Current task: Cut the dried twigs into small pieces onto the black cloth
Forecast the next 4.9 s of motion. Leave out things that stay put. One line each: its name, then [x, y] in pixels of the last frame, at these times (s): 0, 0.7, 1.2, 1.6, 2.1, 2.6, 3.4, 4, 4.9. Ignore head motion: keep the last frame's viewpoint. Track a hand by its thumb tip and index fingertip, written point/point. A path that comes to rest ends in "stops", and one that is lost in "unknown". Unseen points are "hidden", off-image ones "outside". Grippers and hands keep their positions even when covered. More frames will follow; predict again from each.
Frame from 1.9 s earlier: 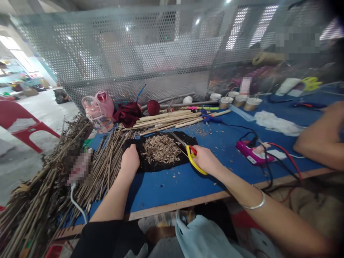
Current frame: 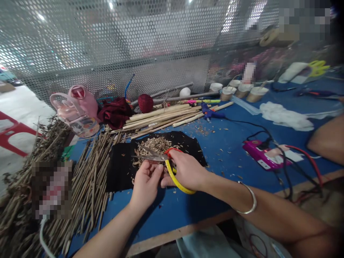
scissors with yellow and red handles: [168, 161] [167, 161] [167, 162] [166, 160] [164, 159] [164, 156] stops
short dried twig: [154, 163] [152, 162] [151, 162] [150, 161] [149, 160] [148, 158] [156, 157] [152, 158] [151, 159]
left hand: [163, 166]/[163, 164] [161, 163]/[160, 162] [160, 163]/[160, 163] [159, 162]/[157, 163] [158, 162]/[155, 161] [156, 160]/[154, 160] [162, 161]/[160, 154] [160, 160]/[162, 154] [159, 161]/[162, 158]
right hand: [161, 184]/[169, 162] [163, 184]/[171, 160] [161, 179]/[171, 163] [161, 181]/[170, 159] [158, 177]/[168, 160] [158, 176]/[168, 155] [159, 171]/[169, 154] [159, 172]/[169, 153] [158, 170]/[169, 154]

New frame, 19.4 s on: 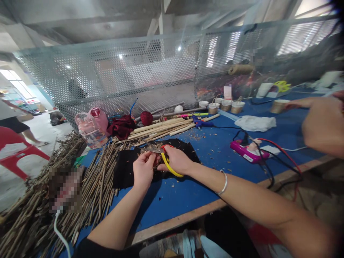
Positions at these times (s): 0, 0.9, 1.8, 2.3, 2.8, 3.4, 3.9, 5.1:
short dried twig: [153, 153] [150, 152] [150, 152] [150, 151] [151, 151] [151, 154] [149, 151] [145, 151]
left hand: [156, 153]/[156, 152] [154, 152]/[154, 152] [153, 152]/[152, 151] [153, 151]/[150, 150] [154, 151]/[155, 151] [154, 153]/[155, 155] [152, 152]/[153, 155] [149, 151]/[152, 155]
right hand: [159, 169]/[164, 154] [158, 164]/[166, 155] [158, 162]/[167, 157] [158, 165]/[167, 153] [158, 162]/[165, 156] [158, 168]/[165, 154] [158, 162]/[167, 156] [158, 165]/[166, 159]

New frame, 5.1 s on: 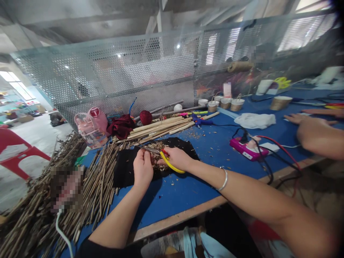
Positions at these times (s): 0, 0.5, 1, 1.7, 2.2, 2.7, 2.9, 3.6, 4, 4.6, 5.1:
scissors with yellow and red handles: [162, 154] [164, 153] [163, 156] [163, 156] [163, 156] [163, 157] [164, 155] [145, 139] [145, 139] [148, 130] [181, 116]
left hand: [149, 150]/[152, 154] [148, 150]/[150, 153] [149, 152]/[151, 154] [150, 154]/[152, 154] [151, 152]/[152, 155] [151, 152]/[153, 156] [152, 153]/[152, 162] [160, 157]/[158, 166] [160, 157]/[158, 166] [157, 155]/[158, 157] [151, 152]/[150, 147]
right hand: [157, 163]/[166, 158] [159, 164]/[165, 153] [158, 165]/[166, 158] [159, 167]/[167, 157] [158, 164]/[168, 160] [158, 164]/[167, 161] [166, 160]/[170, 159] [148, 140]/[145, 138] [148, 140]/[146, 138] [152, 133]/[149, 131] [172, 125]/[177, 121]

